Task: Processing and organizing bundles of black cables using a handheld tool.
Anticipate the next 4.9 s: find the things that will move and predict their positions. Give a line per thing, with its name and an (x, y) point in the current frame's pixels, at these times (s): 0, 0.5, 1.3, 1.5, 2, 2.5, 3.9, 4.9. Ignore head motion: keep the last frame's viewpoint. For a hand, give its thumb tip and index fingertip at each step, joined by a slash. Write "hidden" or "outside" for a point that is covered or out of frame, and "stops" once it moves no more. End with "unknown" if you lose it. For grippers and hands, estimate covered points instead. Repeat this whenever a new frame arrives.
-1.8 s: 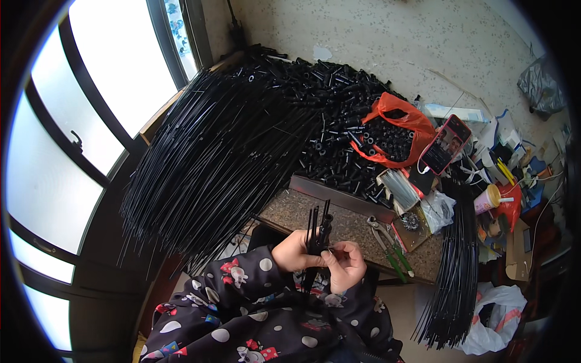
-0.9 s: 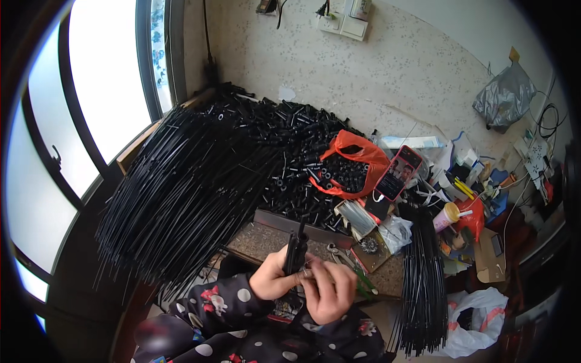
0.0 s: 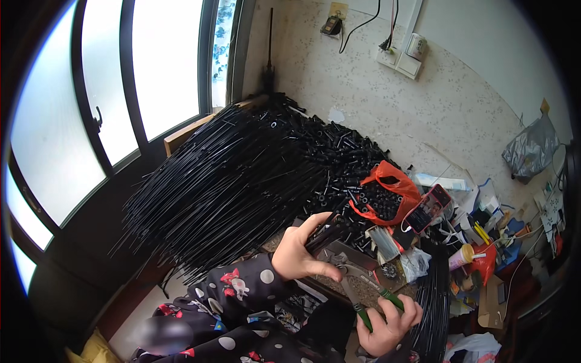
bundle of thin black rods: (320, 241) (322, 246) (318, 237) (324, 247) (319, 243) (318, 245) (311, 245) (310, 234)
green-handled pliers: (360, 290) (346, 301) (350, 285) (336, 305) (330, 298) (338, 295) (345, 292) (337, 279)
left hand: (339, 281)/(337, 213) (334, 289)/(338, 226) (331, 288)/(339, 240) (326, 293)/(340, 245) (338, 286)/(340, 247) (347, 273)/(337, 254) (323, 253)/(326, 249) (330, 242)/(330, 233)
right hand: (370, 313)/(380, 309) (359, 325)/(353, 324) (327, 327)/(327, 312) (331, 340)/(319, 331) (325, 323)/(319, 313) (318, 317)/(323, 307) (358, 316)/(365, 306) (323, 322)/(326, 297)

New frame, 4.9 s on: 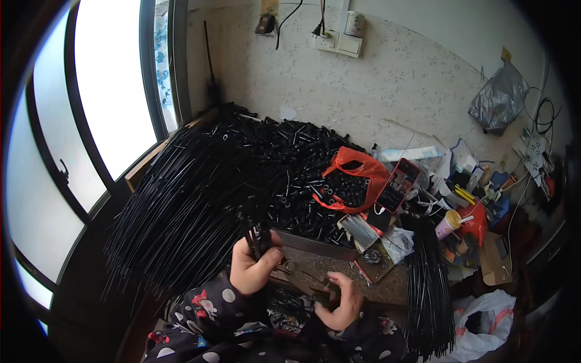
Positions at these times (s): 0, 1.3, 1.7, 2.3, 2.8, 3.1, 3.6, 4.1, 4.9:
bundle of thin black rods: (259, 247) (274, 255) (271, 251) (278, 251) (285, 258) (288, 266) (296, 270) (300, 281) (301, 284)
green-handled pliers: (308, 283) (308, 305) (310, 297) (316, 299) (304, 300) (387, 235) (359, 244) (382, 238) (394, 240)
left hand: (280, 251)/(281, 241) (300, 288)/(292, 252) (299, 282)/(290, 249) (310, 281)/(299, 253) (318, 272)/(304, 251) (314, 282)/(302, 255) (320, 287)/(309, 265) (321, 299)/(313, 277) (321, 302)/(317, 281)
right hand: (304, 329)/(302, 302) (305, 330)/(296, 322) (307, 322)/(302, 308) (322, 320)/(309, 306) (296, 321)/(295, 322) (377, 258)/(382, 257) (368, 262)/(374, 254) (376, 260)/(386, 253) (380, 259)/(387, 255)

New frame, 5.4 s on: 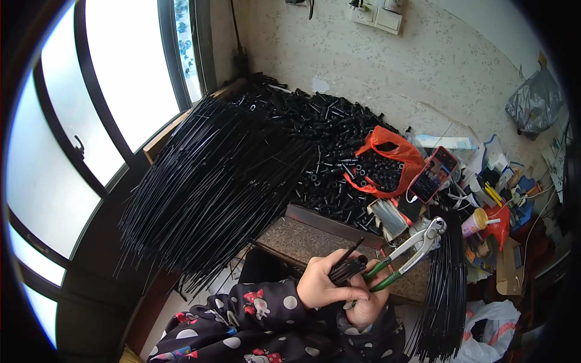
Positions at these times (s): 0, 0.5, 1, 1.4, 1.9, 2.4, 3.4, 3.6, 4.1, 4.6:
bundle of thin black rods: (345, 269) (346, 297) (334, 271) (340, 274) (281, 235) (309, 253) (311, 248) (289, 247) (290, 264) (343, 299)
green-handled pliers: (409, 251) (421, 279) (405, 264) (408, 278) (336, 289) (334, 303) (349, 287) (363, 265) stops
left hand: (364, 297)/(360, 255) (358, 315)/(366, 263) (355, 300)/(352, 257) (358, 304)/(353, 264) (309, 277)/(314, 234) (335, 278)/(326, 259) (339, 273)/(329, 257) (315, 268)/(309, 262) (172, 196)/(187, 209) (307, 298)/(305, 303)
right hand: (358, 275)/(368, 267) (371, 272)/(385, 265) (345, 285)/(360, 274) (343, 288)/(359, 277) (339, 312)/(336, 308) (343, 327)/(327, 309) (342, 308)/(346, 294) (363, 282)/(376, 273) (380, 299)/(394, 267) (416, 299)/(405, 283)

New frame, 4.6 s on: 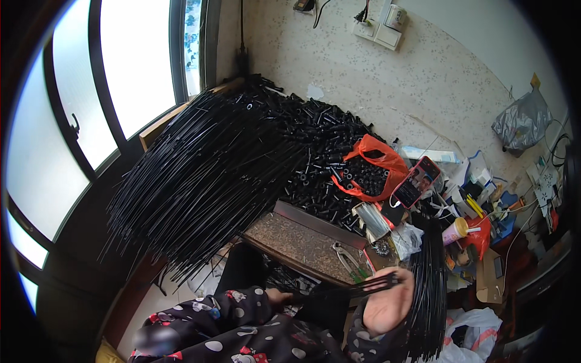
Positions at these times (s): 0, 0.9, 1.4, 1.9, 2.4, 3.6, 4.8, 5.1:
bundle of thin black rods: (331, 294) (352, 260) (359, 258) (355, 260) (359, 265) (330, 281) stops
small black plastic cap: hidden hidden hidden hidden hidden (347, 234) (344, 268) (338, 271)
left hand: (294, 294)/(290, 299) (355, 259)/(358, 250) (359, 180)/(358, 174) (362, 182)/(363, 180) (354, 174)/(360, 168) (342, 229)/(350, 223) (332, 277)/(329, 268) (336, 284)/(335, 270)
right hand: (406, 287)/(395, 273) (365, 260)/(362, 256) (383, 245)/(380, 243) (378, 251)/(374, 248) (384, 254)/(379, 251) (358, 271)/(352, 265) (344, 274)/(348, 260) (340, 279)/(345, 270)

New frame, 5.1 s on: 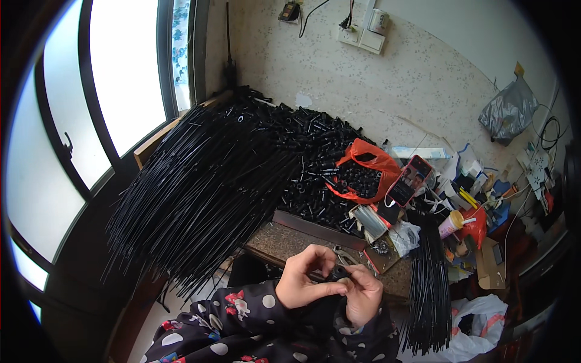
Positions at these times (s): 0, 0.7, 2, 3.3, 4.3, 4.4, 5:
bundle of thin black rods: (330, 286) (318, 286) (297, 254) (306, 263) (304, 264) (297, 261) (306, 253)
green-handled pliers: (349, 259) (349, 259) (344, 277) (334, 297) (317, 294) (319, 288) (360, 252)
small black plastic cap: (339, 272) (321, 270) (300, 238) (311, 250) (303, 254) (296, 252) (305, 247)
left hand: (338, 284)/(335, 271) (316, 268)/(328, 278) (303, 228)/(320, 222) (336, 283)/(333, 238) (331, 261)/(325, 249) (326, 259)/(320, 244) (330, 259)/(324, 237)
right hand: (342, 279)/(345, 271) (328, 281)/(351, 264) (358, 298)/(367, 286) (336, 328)/(324, 321) (311, 317)/(309, 317) (320, 302)/(322, 302) (378, 255)/(378, 251)

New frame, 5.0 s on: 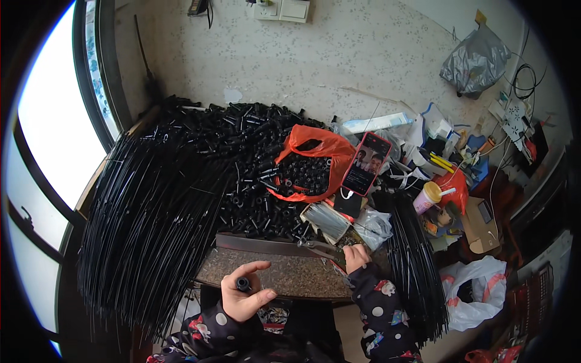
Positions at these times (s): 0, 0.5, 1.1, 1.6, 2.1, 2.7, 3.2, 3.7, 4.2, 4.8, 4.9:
bundle of thin black rods: (246, 291) (252, 300) (274, 320) (272, 322) (233, 307) (240, 309) (228, 314) (235, 311) (189, 312) (233, 313) (335, 256)
green-handled pliers: (327, 251) (364, 231) (338, 291) (352, 329) (272, 328) (279, 330) (266, 335) (268, 334) (284, 272) (305, 294) (305, 294)
small black plastic cap: (243, 284) (250, 294) (276, 311) (272, 314) (230, 296) (238, 300) (225, 304) (231, 301) (182, 302) (105, 230) (247, 121)
left hand: (275, 293)/(265, 265) (284, 305)/(279, 278) (311, 326)/(295, 281) (307, 331)/(291, 280) (263, 317)/(259, 278) (265, 306)/(257, 293) (259, 316)/(247, 301) (267, 311)/(252, 296) (202, 298)/(212, 282) (96, 257)/(143, 198) (182, 276)/(228, 202)
right hand: (347, 253)/(346, 249) (352, 249)/(358, 243) (296, 317)/(309, 298) (288, 316)/(309, 299) (295, 345)/(289, 324) (300, 337)/(297, 318) (284, 339)/(281, 319) (279, 343)/(280, 321) (292, 284)/(306, 277) (308, 344)/(309, 306) (366, 318)/(374, 285)

